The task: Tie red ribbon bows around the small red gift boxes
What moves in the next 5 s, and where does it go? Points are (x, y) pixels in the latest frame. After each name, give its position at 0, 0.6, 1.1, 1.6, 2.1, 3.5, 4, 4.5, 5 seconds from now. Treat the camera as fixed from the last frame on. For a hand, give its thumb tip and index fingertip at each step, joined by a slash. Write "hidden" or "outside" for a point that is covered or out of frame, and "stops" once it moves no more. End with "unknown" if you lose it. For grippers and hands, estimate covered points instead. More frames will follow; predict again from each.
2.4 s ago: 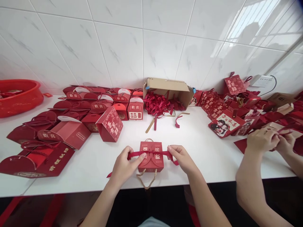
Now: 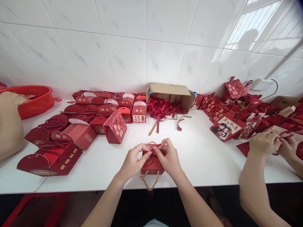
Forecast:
small red gift box with ribbon and rope handles: (152, 161) (152, 161) (154, 162) (155, 166) (155, 167) (156, 166) stops
left hand: (151, 152)/(150, 155) (146, 151)/(149, 153) (154, 152)/(156, 151) (153, 154)/(156, 157) (153, 155)/(155, 158) (158, 151)/(150, 157) (159, 156)/(156, 160) (158, 155)/(155, 159) (158, 158)/(156, 161)
right hand: (155, 147)/(161, 148) (154, 152)/(151, 154) (159, 152)/(153, 154) (167, 166)/(165, 159) (160, 154)/(155, 152) (162, 154)/(163, 157) (163, 152)/(166, 154) (165, 150)/(168, 153) (166, 149)/(170, 155)

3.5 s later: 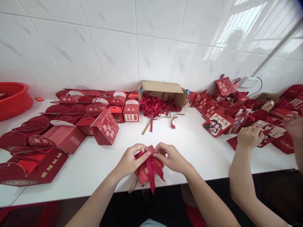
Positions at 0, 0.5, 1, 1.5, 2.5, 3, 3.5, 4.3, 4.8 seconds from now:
small red gift box with ribbon and rope handles: (149, 166) (150, 167) (149, 166) (149, 165) (153, 168) (203, 125) stops
red floral tapered gift box: (105, 127) (105, 127) (105, 127) (105, 127) (105, 127) (105, 127) (123, 138) (143, 158) (142, 159)
left hand: (150, 151)/(142, 159) (151, 156)/(148, 160) (150, 156)/(147, 159) (151, 159)/(148, 162) (143, 147)/(150, 154) (104, 136)/(78, 130) (122, 141)/(117, 137) (137, 152)/(138, 153) (137, 156)/(135, 155)
right hand: (154, 154)/(156, 157) (156, 152)/(159, 154) (158, 150)/(161, 152) (159, 149)/(163, 154) (162, 192)/(158, 141) (193, 135)/(216, 126) (150, 150)/(153, 130) (178, 115)/(172, 115) (172, 125)/(174, 124)

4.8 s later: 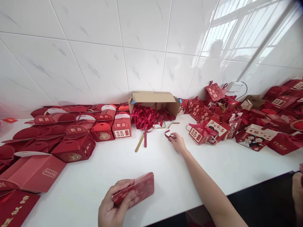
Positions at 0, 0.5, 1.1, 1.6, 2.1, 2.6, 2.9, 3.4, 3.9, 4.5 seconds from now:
red floral tapered gift box: (136, 191) (141, 176) (143, 180) (143, 180) (143, 180) (144, 182) (143, 185) (142, 186) (143, 189) (140, 194)
short curved red handle strap: (167, 134) (168, 142) (150, 207) outside outside (151, 189) (141, 182) (122, 202) (134, 179) (125, 206)
left hand: (129, 190)/(127, 187) (137, 180)/(126, 166) (149, 213)/outside outside outside (139, 178)/(129, 153) (138, 180)/(139, 178) (138, 178)/(140, 178) (137, 180)/(141, 179) (125, 195)/(133, 191)
right hand: (169, 137)/(170, 136) (173, 148)/(175, 146) outside/(161, 225) outside outside (149, 189)/(147, 190) (145, 184)/(143, 184) (143, 190)/(142, 193) (145, 179)/(145, 178) (145, 196)/(152, 195)

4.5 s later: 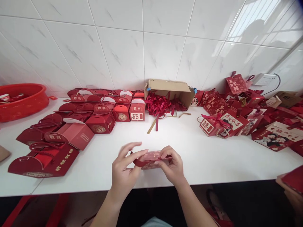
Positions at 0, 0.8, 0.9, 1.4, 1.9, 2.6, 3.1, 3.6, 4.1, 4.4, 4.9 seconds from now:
red floral tapered gift box: (151, 160) (159, 164) (159, 164) (161, 165) (165, 163) (170, 162) hidden hidden (179, 133) (203, 98) (203, 98)
short curved red handle strap: (141, 163) (148, 166) (148, 165) (149, 166) (151, 173) (151, 172) (151, 172) (153, 165) (175, 123) hidden hidden
left hand: (141, 156)/(148, 152) (146, 164)/(153, 158) (145, 162)/(150, 159) (149, 163)/(149, 156) (150, 171)/(153, 160) (149, 169)/(151, 157) (147, 168)/(147, 158) (152, 163)/(148, 156) (143, 160)/(136, 144) (133, 162)/(126, 149) (129, 165)/(124, 156)
right hand: (156, 161)/(162, 160) (160, 165)/(166, 166) (159, 166)/(165, 167) (159, 166)/(165, 167) (159, 167)/(166, 168) (159, 169)/(166, 173) (158, 172)/(161, 167) (163, 166)/(169, 171) (178, 141)/(181, 132) (183, 129)/(190, 122) (157, 120)/(158, 117)

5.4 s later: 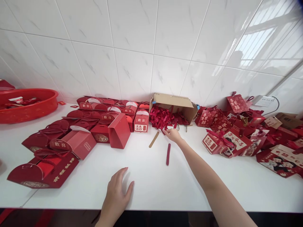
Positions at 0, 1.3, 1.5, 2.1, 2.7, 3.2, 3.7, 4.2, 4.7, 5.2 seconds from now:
long red satin ribbon: hidden hidden (207, 185) (138, 170) (121, 166) stops
short red handle strap with stud: hidden (171, 136) (171, 136) (171, 136) (167, 140) (153, 166) (152, 202) (152, 207) (149, 206) (146, 193)
left hand: (131, 181)/(128, 170) (128, 167)/(122, 160) (142, 173)/(138, 163) (124, 167)/(117, 158) (109, 180)/(102, 175) (153, 168)/(153, 165) (149, 188)/(151, 196) (151, 191)/(149, 199) (148, 189)/(145, 198) (145, 183)/(145, 193)

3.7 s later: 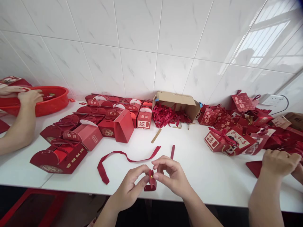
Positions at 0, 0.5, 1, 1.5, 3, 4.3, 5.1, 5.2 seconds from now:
plain red tapered gift box: (124, 126) (124, 126) (124, 126) (124, 126) (155, 167) (163, 159) (154, 173) (154, 173)
short red handle strap with stud: (151, 181) (152, 186) (149, 186) (147, 177) (158, 161) (153, 162) (143, 183) (142, 183)
left hand: (149, 175)/(152, 182) (152, 178)/(150, 186) (149, 177)/(146, 185) (146, 172)/(146, 181) (149, 158)/(149, 157) (146, 165)/(145, 169) (148, 175)/(153, 173) (148, 175)/(151, 175)
right hand: (153, 177)/(150, 168) (152, 182)/(152, 182) (149, 179)/(151, 181) (147, 173)/(150, 177) (161, 163)/(160, 164) (173, 157)/(175, 156) (157, 182)/(161, 185) (157, 182)/(160, 184)

